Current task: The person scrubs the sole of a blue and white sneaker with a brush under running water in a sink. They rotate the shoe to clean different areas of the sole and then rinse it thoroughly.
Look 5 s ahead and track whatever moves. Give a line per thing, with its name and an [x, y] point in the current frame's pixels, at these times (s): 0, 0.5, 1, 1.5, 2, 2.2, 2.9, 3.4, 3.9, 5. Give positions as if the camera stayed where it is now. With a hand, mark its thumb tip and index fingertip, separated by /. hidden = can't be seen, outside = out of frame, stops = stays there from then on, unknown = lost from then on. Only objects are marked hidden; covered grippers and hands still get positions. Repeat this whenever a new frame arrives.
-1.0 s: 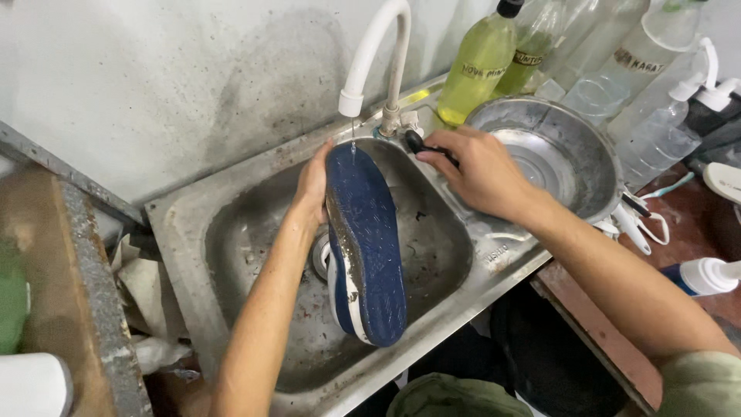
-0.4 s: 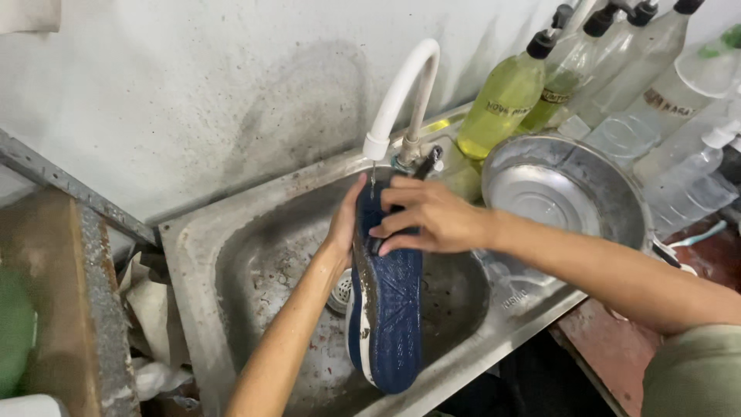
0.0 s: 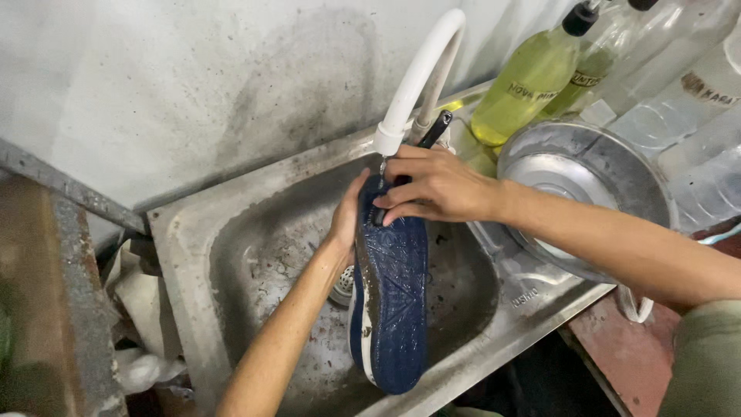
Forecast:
blue and white sneaker: [390, 284] [387, 282] [387, 282] [381, 280] [361, 249] [350, 236] [337, 205] [339, 181] [344, 184] [438, 213]
black scrub brush: [408, 164] [402, 178] [394, 193] [401, 242] [463, 127] [447, 130] [399, 210] [417, 199] [443, 171] hidden
left hand: [372, 171]/[394, 194] [366, 178]/[383, 195] [368, 171]/[385, 195] [360, 175]/[370, 198] [320, 156]/[335, 161] [277, 150]/[312, 140] [237, 141]/[286, 115] [244, 135]/[263, 126] [255, 157]/[254, 144] [369, 254]/[380, 195]
right hand: [381, 230]/[385, 214] [376, 249]/[386, 236] [373, 270]/[384, 255] [379, 315]/[389, 303] [399, 175]/[425, 141] [418, 167]/[428, 166] [361, 275]/[396, 212] [383, 232]/[417, 203] [403, 207]/[435, 204] [422, 187]/[453, 146]

